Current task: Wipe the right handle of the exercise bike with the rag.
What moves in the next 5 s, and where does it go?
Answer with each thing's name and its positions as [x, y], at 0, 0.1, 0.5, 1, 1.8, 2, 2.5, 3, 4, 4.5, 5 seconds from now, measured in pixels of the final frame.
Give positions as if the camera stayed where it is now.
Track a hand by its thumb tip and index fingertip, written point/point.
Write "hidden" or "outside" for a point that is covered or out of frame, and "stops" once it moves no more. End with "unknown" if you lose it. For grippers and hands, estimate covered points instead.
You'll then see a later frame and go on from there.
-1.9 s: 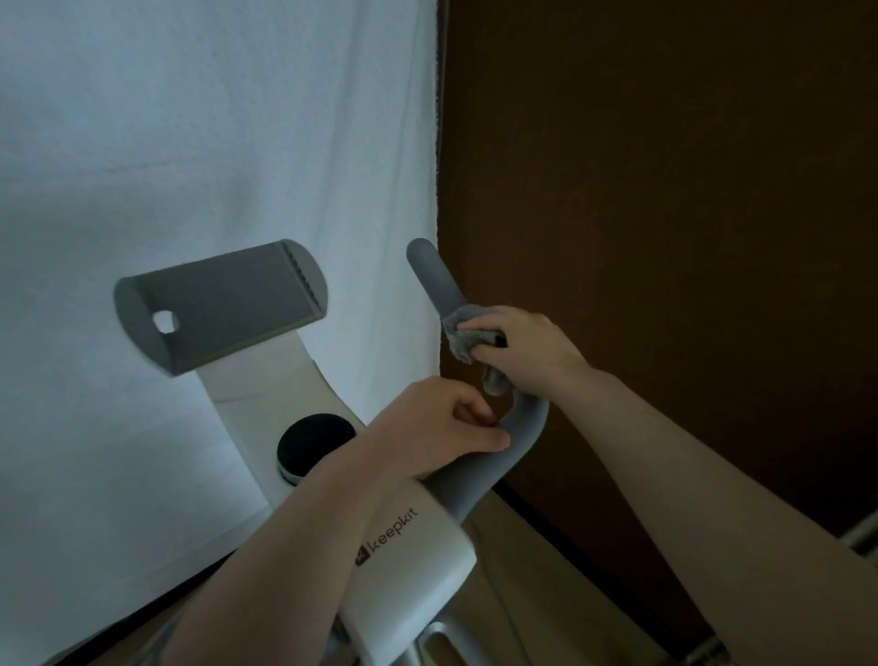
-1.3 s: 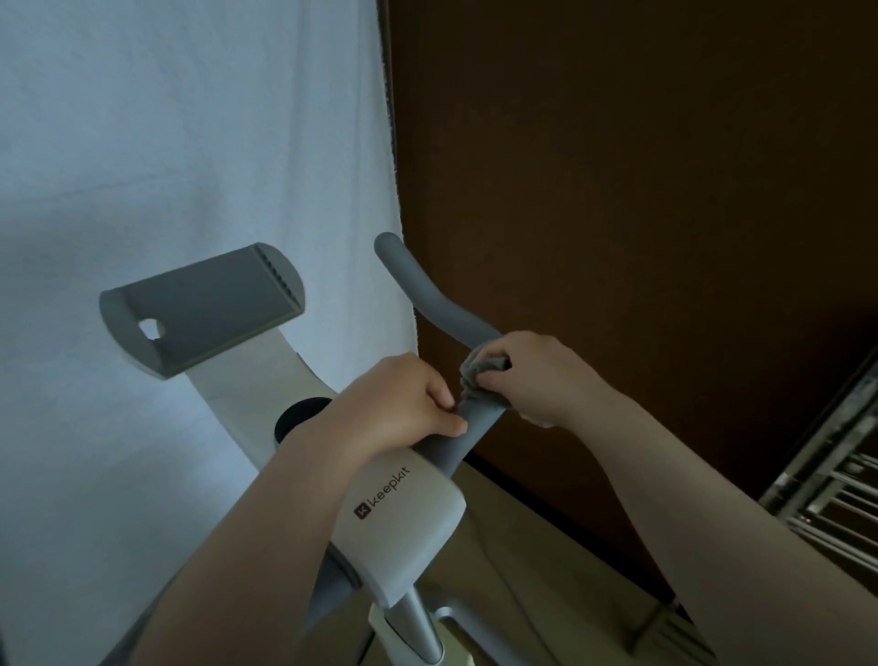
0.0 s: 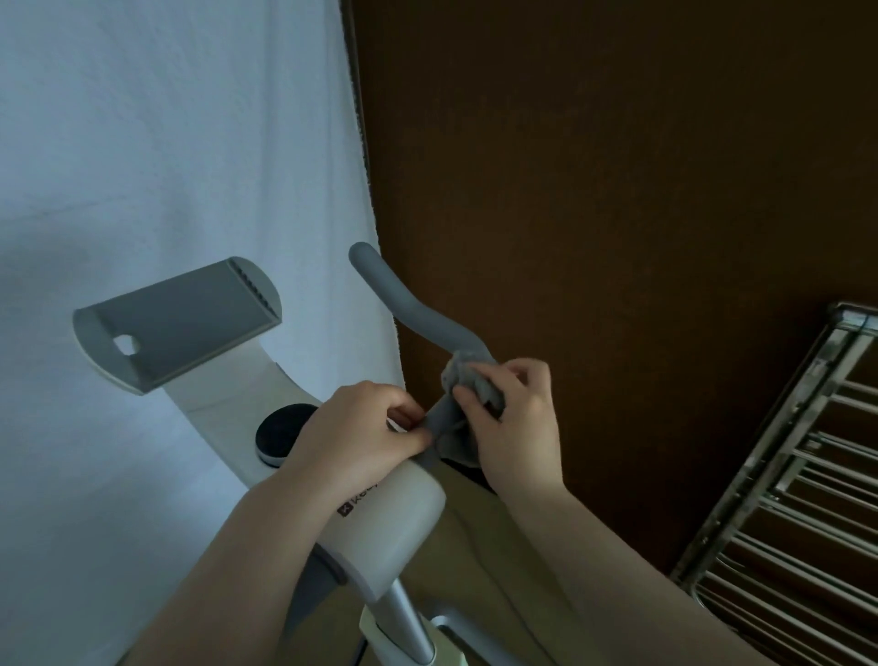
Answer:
gray rag: [464, 398] [453, 416] [447, 414] [444, 410] [476, 403] [451, 421] [475, 415] [515, 353] [297, 528] [216, 638] outside
left hand: [441, 428]/[434, 416] [442, 429]/[428, 428] [415, 427]/[423, 419] [393, 420]/[413, 425] [395, 423]/[416, 419] [393, 424]/[413, 425] [399, 426]/[416, 418] [426, 404]/[435, 402] [256, 649]/[268, 609] outside outside
right hand: [459, 390]/[473, 365] [443, 412]/[452, 382] [437, 419]/[440, 380] [430, 421]/[433, 391] [467, 409]/[472, 372] [436, 431]/[438, 393] [457, 424]/[461, 386] [500, 349]/[512, 332] [291, 565]/[286, 537] [196, 656]/[216, 589] outside

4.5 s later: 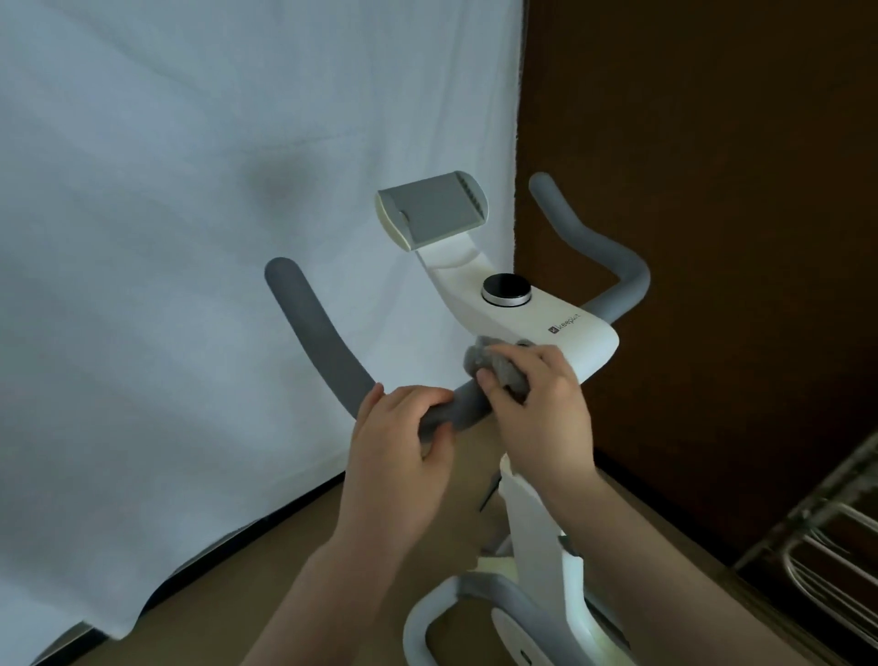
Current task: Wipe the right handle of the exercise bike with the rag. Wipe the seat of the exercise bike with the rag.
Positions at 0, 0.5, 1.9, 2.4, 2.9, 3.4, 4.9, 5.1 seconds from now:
gray rag: [494, 367] [507, 438] outside hidden hidden outside outside outside
left hand: [446, 420]/[455, 394] [470, 449]/[472, 411] outside unknown
right hand: [486, 370]/[493, 343] [489, 430]/[501, 387] outside unknown

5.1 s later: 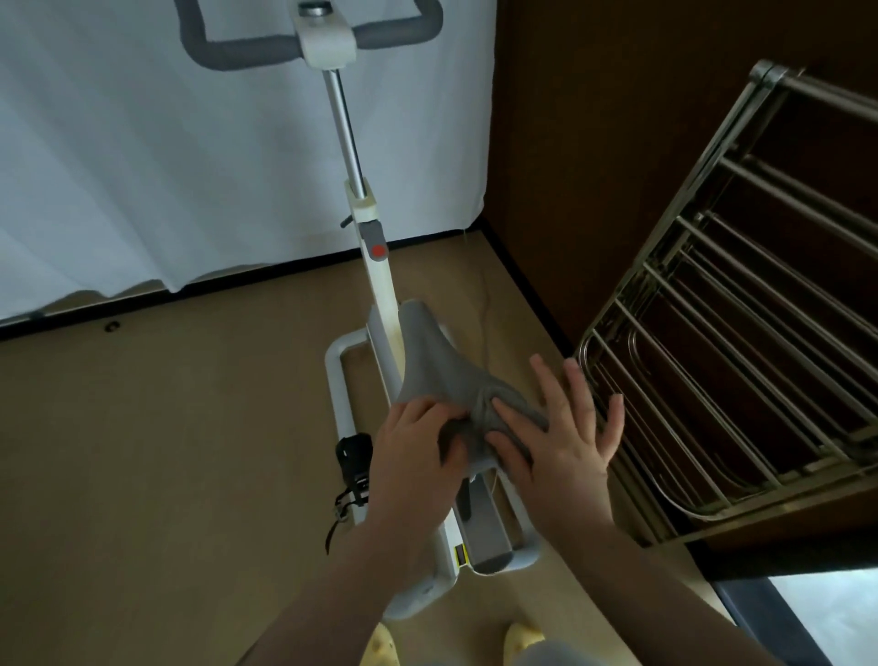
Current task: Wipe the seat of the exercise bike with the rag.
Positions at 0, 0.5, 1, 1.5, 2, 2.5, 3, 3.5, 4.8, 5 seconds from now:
gray rag: [499, 415] [484, 421] [496, 416] [483, 430] [494, 428] [527, 455] [524, 442] [525, 433] [510, 398] [528, 411]
left hand: [460, 435]/[468, 413] [458, 429]/[467, 415] [465, 437]/[462, 416] [460, 437]/[455, 409] [461, 444]/[459, 412] [476, 441]/[492, 414] [474, 443]/[490, 414] [475, 427]/[488, 414] [479, 404]/[484, 396] [483, 405]/[485, 393]
right hand: [496, 433]/[494, 409] [487, 444]/[483, 408] [483, 428]/[487, 400] [474, 442]/[478, 407] [483, 441]/[494, 406] [530, 430]/[535, 436] [516, 417]/[534, 412] [516, 420]/[536, 410] [505, 390]/[495, 368] [521, 399]/[519, 384]

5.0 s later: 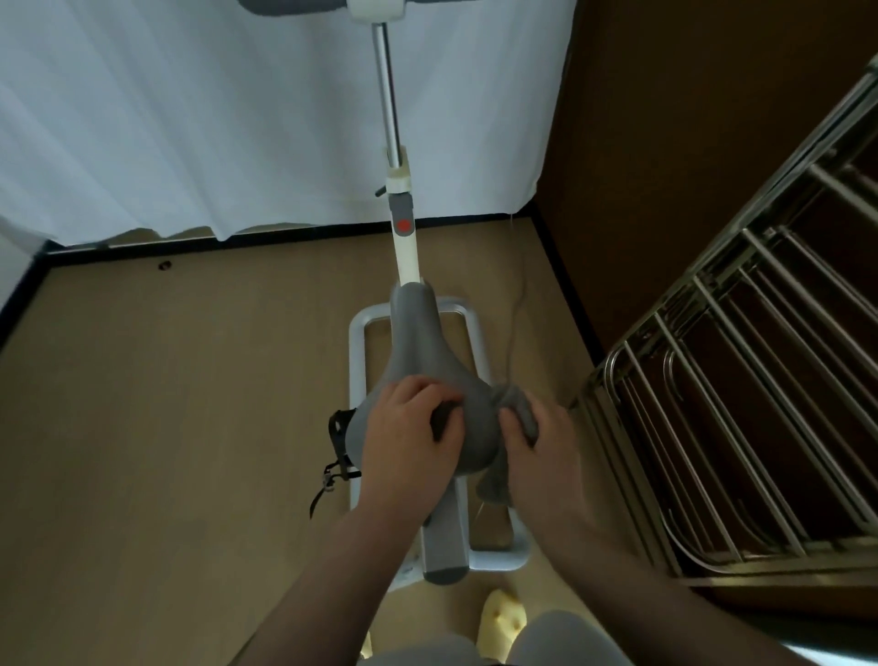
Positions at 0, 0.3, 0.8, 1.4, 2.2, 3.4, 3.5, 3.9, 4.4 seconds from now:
gray rag: [509, 423] [499, 435] [500, 449] [463, 436] [484, 430] [480, 397] [460, 417] [469, 403] [470, 418]
left hand: [457, 409]/[462, 396] [458, 414]/[462, 393] [447, 443]/[458, 400] [424, 446]/[441, 410] [415, 447]/[430, 417] [435, 410]/[440, 406] [432, 414]/[440, 407] [431, 425]/[437, 413] [443, 429]/[442, 410]
right hand: [503, 409]/[506, 392] [495, 427]/[504, 402] [499, 437]/[525, 428] [448, 434]/[477, 410] [476, 428]/[502, 402] [470, 394]/[470, 365] [452, 428]/[444, 394] [457, 402]/[451, 372] [463, 426]/[459, 389]

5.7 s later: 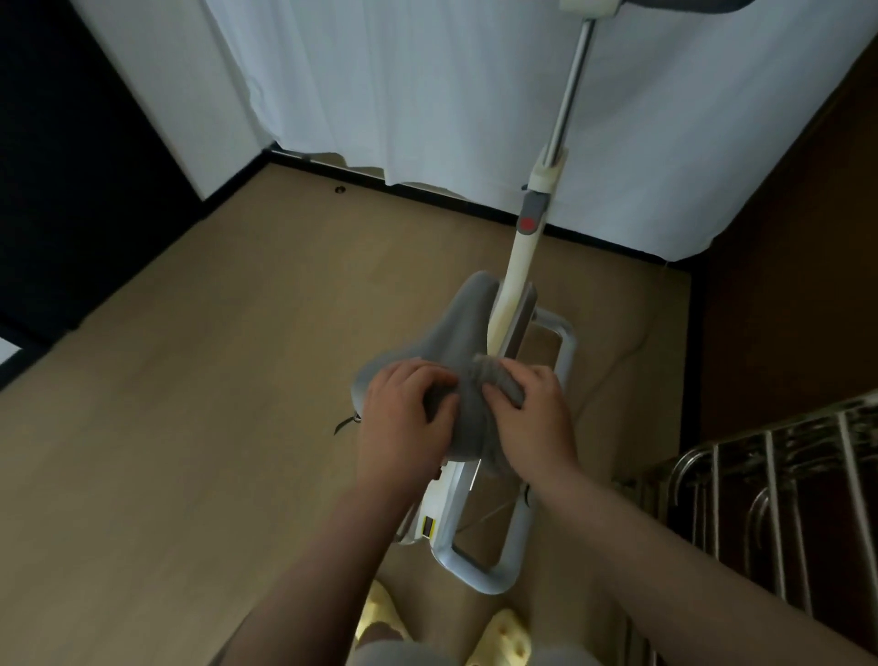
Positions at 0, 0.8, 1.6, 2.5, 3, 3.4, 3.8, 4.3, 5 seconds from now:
gray rag: [495, 387] [467, 415] [425, 401] [462, 365] [453, 372] [488, 375] [501, 413] [492, 389] [455, 334]
left hand: [451, 397]/[456, 383] [437, 420]/[436, 409] [392, 419]/[399, 377] [416, 387]/[429, 361] [432, 369]/[440, 349] [432, 372]/[438, 353] [428, 379]/[449, 374] [450, 383]/[463, 361] [451, 369]/[440, 342]
right hand: [487, 379]/[489, 354] [460, 420]/[459, 379] [414, 412]/[434, 383] [456, 367]/[467, 342] [450, 386]/[456, 363] [488, 371]/[502, 349] [499, 410]/[515, 396] [488, 390]/[500, 367] [448, 337]/[454, 318]

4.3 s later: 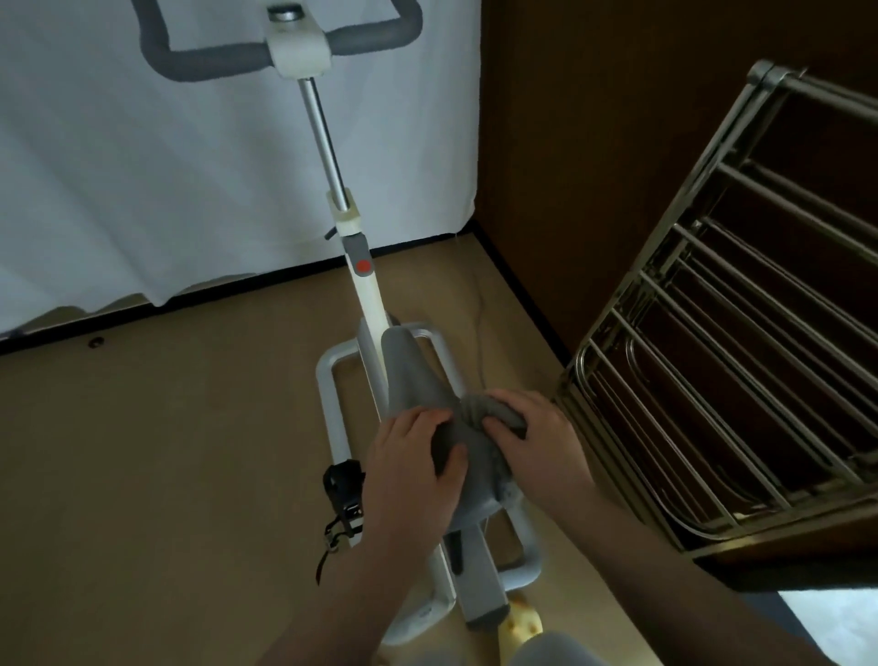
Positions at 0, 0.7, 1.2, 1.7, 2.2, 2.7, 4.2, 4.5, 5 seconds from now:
gray rag: [490, 419] [428, 398] [419, 395] [396, 336] [417, 331] [444, 374] [526, 467] [518, 452] [488, 424]
left hand: [462, 442]/[453, 416] [453, 430]/[423, 415] [457, 431]/[408, 421] [431, 403]/[397, 382] [437, 422]/[407, 400] [437, 430]/[423, 400] [464, 481]/[464, 441] [470, 453]/[458, 422] [462, 428]/[433, 395]
right hand: [488, 422]/[480, 396] [426, 406]/[415, 386] [415, 400]/[401, 386] [392, 344]/[384, 327] [409, 319]/[404, 321] [438, 373]/[427, 363] [523, 454]/[520, 456] [506, 438]/[509, 423] [479, 428]/[463, 402]

